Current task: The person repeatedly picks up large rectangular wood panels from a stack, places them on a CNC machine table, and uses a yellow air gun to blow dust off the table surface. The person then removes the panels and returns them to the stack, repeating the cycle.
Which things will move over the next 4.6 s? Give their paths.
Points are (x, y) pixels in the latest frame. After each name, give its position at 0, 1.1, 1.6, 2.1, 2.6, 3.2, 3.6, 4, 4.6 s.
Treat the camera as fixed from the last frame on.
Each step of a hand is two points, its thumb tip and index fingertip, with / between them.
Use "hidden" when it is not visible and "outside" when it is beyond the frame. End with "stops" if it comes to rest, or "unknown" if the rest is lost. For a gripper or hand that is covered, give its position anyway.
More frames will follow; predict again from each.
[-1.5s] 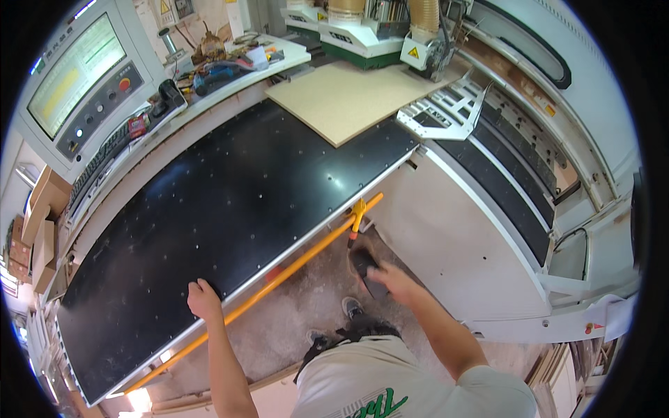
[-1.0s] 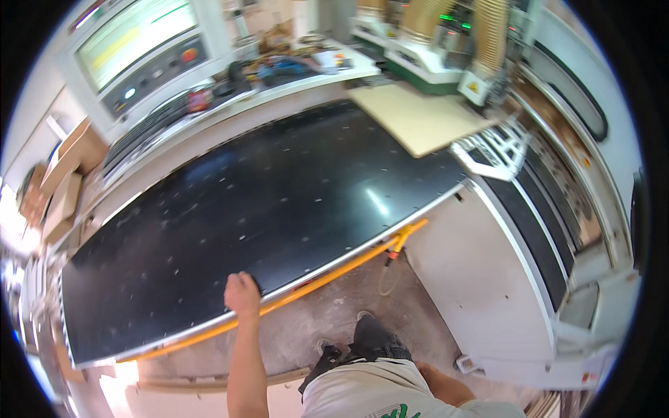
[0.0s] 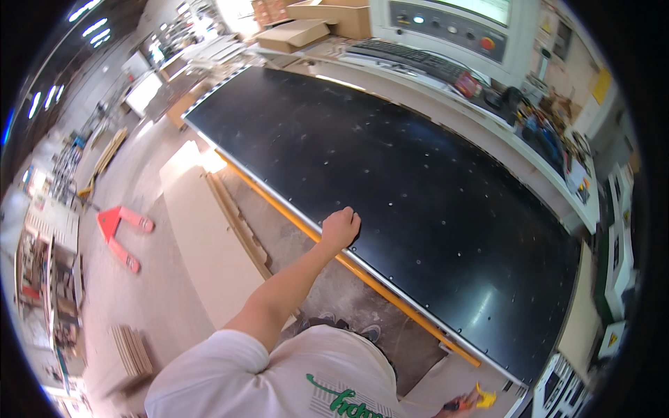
yellow air gun: (483, 398) (339, 278) (360, 214) (526, 320) outside (555, 347) (579, 344) (597, 344) (603, 342)
left hand: (357, 214)/(349, 219) (301, 219)/(304, 232) (344, 188)/(338, 200) (431, 219)/(417, 226) (458, 240)/(443, 239) (457, 242)/(443, 242) (455, 241)/(441, 242) (449, 236)/(437, 240) (438, 236)/(427, 242)
right hand: (480, 398)/(483, 389) (383, 303)/(383, 302) (377, 264)/(368, 266) (506, 336)/(485, 331) outside (535, 347)/(522, 357) (565, 349)/(552, 362) (586, 349)/(576, 363) (592, 348)/(583, 362)

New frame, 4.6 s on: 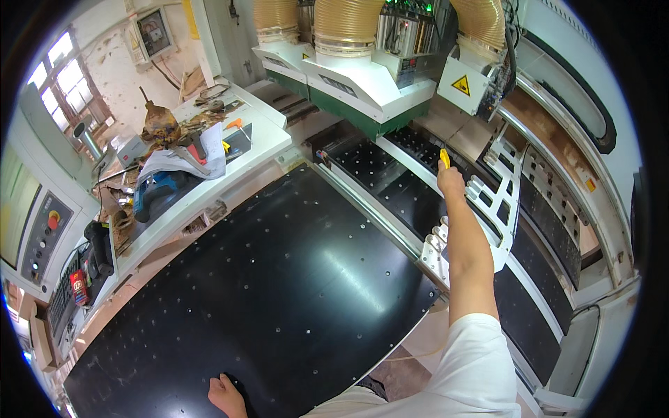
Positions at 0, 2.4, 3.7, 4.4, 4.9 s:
yellow air gun: (444, 158) (432, 165) (429, 167) (440, 203) (429, 339)
large rectangular wood panel: hidden (330, 229) (330, 229) (330, 229) (210, 301)
right hand: (441, 159)/(451, 172) (430, 168)/(438, 180) (427, 171)/(435, 181) (438, 204)/(444, 217) (421, 330)/(420, 327)

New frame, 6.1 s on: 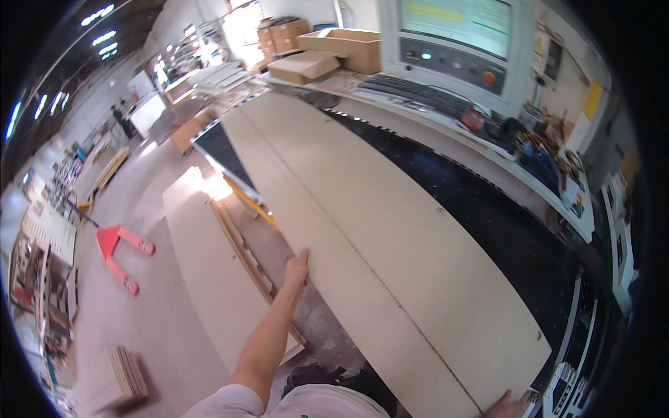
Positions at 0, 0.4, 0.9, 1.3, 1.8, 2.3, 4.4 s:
large rectangular wood panel: (371, 246) (354, 247) (274, 286) (228, 334) (170, 363) (133, 368) hidden
large rectangular wood panel: (217, 266) (217, 266) (217, 266) (217, 266) (217, 266) (217, 266) (237, 318)
left hand: (304, 250)/(310, 264) (271, 287)/(281, 300) (200, 365)/(212, 375) (175, 409)/(184, 410) outside/(157, 417) (131, 400)/(139, 397) (240, 364)/(241, 374)
right hand: (517, 388)/(532, 389) outside (484, 384)/(491, 389) (434, 365)/(452, 363) (189, 321)/(209, 321) (134, 314)/(141, 316) (295, 341)/(305, 333)

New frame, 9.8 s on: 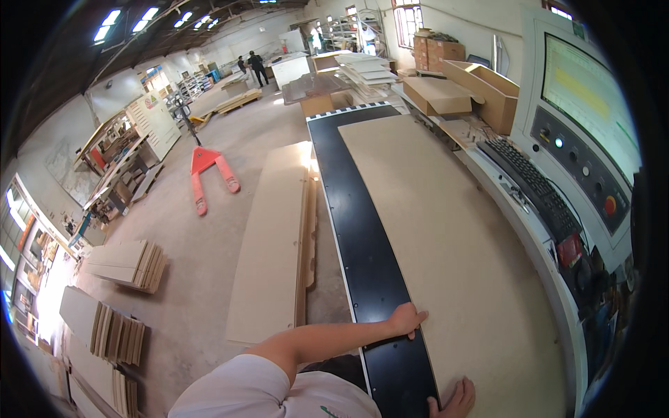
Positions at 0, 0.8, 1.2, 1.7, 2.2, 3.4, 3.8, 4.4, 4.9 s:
large rectangular wood panel: (460, 246) (471, 261) (458, 260) (467, 278) (463, 285) stops
left hand: (428, 312)/(414, 328) (429, 311)/(415, 327) (430, 314)/(421, 326) (428, 325)/(413, 336) (409, 313)/(403, 312) (409, 272)/(401, 279) (408, 275)/(399, 283) (409, 278)/(399, 284) (400, 303)/(399, 304)
right hand: (441, 395)/(466, 381) (443, 407)/(474, 402) (447, 415)/(470, 412) outside outside (384, 395)/(380, 392) (374, 390)/(371, 387) (373, 388)/(371, 386) (376, 385)/(374, 384)

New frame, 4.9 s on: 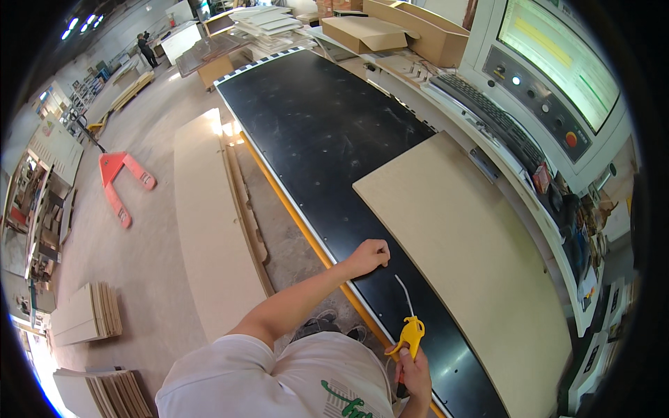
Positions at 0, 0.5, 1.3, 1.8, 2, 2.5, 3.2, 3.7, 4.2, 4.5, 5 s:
left hand: (388, 258)/(386, 258) (387, 260)/(386, 258) (387, 261)/(388, 259) (391, 268)/(392, 267) (390, 267)/(391, 266) (391, 269)/(391, 267) (391, 274)/(391, 271) stops

